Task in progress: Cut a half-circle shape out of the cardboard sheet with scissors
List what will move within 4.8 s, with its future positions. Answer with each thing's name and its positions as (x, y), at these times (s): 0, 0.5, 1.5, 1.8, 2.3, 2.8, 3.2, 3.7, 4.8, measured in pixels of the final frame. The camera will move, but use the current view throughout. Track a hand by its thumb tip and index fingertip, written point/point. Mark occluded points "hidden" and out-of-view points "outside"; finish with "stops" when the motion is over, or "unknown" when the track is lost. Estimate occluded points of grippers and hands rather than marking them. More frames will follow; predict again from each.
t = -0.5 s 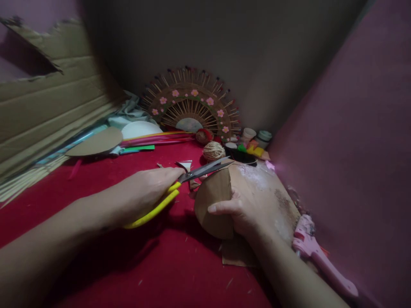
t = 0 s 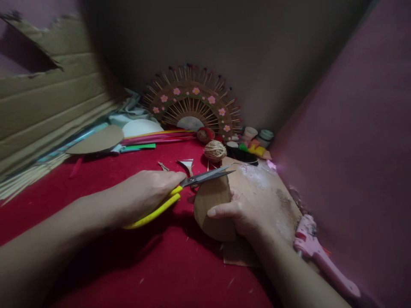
scissors with yellow and red handles: hidden (178, 187) (184, 176) (182, 174) (184, 179) (184, 183) (184, 183) (184, 182) (183, 179)
brown cardboard half-circle piece: (215, 205) (214, 207) (219, 194) (216, 193) (226, 184) (229, 182) (229, 182) (233, 178) (240, 171)
right hand: (210, 215)/(204, 194) (209, 215)/(204, 197) (216, 191)/(216, 178) (214, 192)/(211, 172) (220, 185)/(218, 177) (224, 183)/(223, 181) (224, 182)/(221, 179) (227, 177)/(226, 165) (232, 175)/(238, 162)

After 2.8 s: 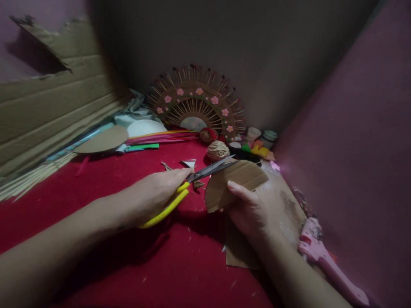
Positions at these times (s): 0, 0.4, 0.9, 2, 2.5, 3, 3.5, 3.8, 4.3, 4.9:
brown cardboard half-circle piece: (232, 182) (232, 183) (236, 178) (243, 172) (244, 172) (243, 173) (242, 172) (242, 173) (241, 172) (244, 170)
left hand: (189, 190)/(196, 183) (188, 190)/(196, 172) (187, 187)/(191, 186) (186, 186)/(192, 175) (189, 189)/(196, 172) (188, 189)/(195, 175) (189, 190)/(195, 188) (185, 192)/(188, 191) (184, 191)/(185, 186) (188, 190)/(192, 188)
right hand: (227, 184)/(226, 181) (227, 183)/(224, 180) (231, 178)/(230, 166) (235, 176)/(242, 162) (235, 177)/(240, 161) (234, 178)/(236, 161) (233, 178)/(235, 162) (232, 178)/(235, 164) (233, 178)/(238, 167) (239, 172)/(244, 167)

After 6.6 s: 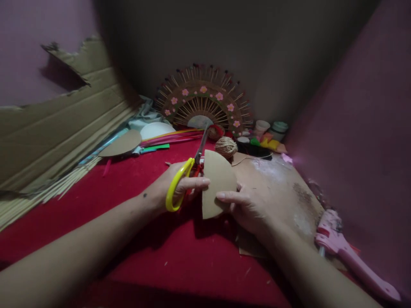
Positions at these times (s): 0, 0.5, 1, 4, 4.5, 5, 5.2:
scissors with yellow and red handles: (193, 164) (193, 172) (199, 184) (198, 188) stops
brown cardboard half-circle piece: (217, 182) (257, 159) (261, 161) (253, 165) (254, 164) (249, 166) (249, 166)
left hand: (209, 180)/(208, 173) (198, 179)/(202, 165) (201, 188)/(205, 185) (193, 195)/(194, 197) (194, 199)/(194, 198) (195, 194)/(199, 193) (192, 197)/(196, 195)
right hand: (217, 196)/(212, 182) (245, 170)/(244, 159) (246, 169)/(251, 158) (238, 172)/(242, 156) (246, 166)/(250, 153) (239, 170)/(242, 159) (239, 170)/(242, 159)

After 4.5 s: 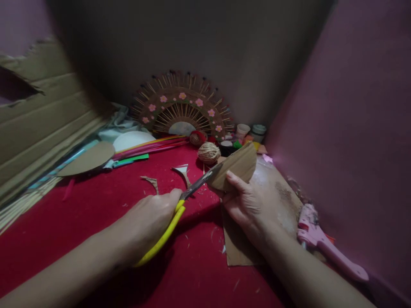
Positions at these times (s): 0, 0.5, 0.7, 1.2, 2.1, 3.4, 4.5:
brown cardboard half-circle piece: (236, 169) (231, 172) (231, 172) (230, 174) (226, 176) (223, 182) (220, 185)
left hand: (177, 214)/(178, 212) (178, 208)/(183, 206) (175, 212)/(180, 209) (181, 205)/(186, 202) (180, 207)/(183, 206) (183, 211)/(188, 204) (171, 209)/(179, 206)
right hand: (228, 173)/(232, 158) (222, 177)/(224, 166) (222, 178)/(224, 165) (219, 179)/(221, 163) (215, 182)/(216, 167) (228, 173)/(227, 159) (223, 177)/(227, 163)

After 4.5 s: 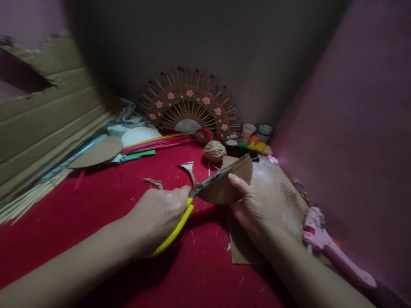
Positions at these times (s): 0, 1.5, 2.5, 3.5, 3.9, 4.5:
scissors with yellow and red handles: (190, 199) (192, 200) (188, 197) (182, 179) (171, 178) (176, 178)
brown cardboard half-circle piece: (227, 183) (227, 184) (222, 189) (233, 211) (212, 170) (215, 183)
left hand: (177, 205)/(184, 203) (181, 208)/(186, 207) (179, 210)/(183, 206) (198, 205)/(203, 195) (200, 190)/(201, 181) (204, 195)/(203, 188)
right hand: (230, 175)/(234, 162) (230, 176)/(231, 164) (227, 179)/(224, 167) (221, 188)/(212, 193) (222, 184)/(215, 176) (221, 182)/(219, 185)

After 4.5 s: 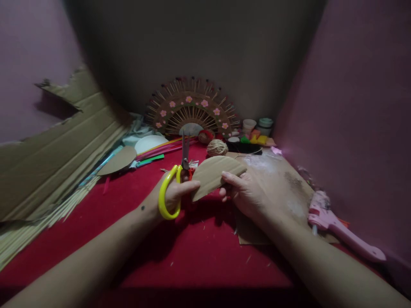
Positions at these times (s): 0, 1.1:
brown cardboard half-circle piece: (216, 175) (221, 207)
right hand: (221, 173)/(221, 177) (214, 199)/(206, 189)

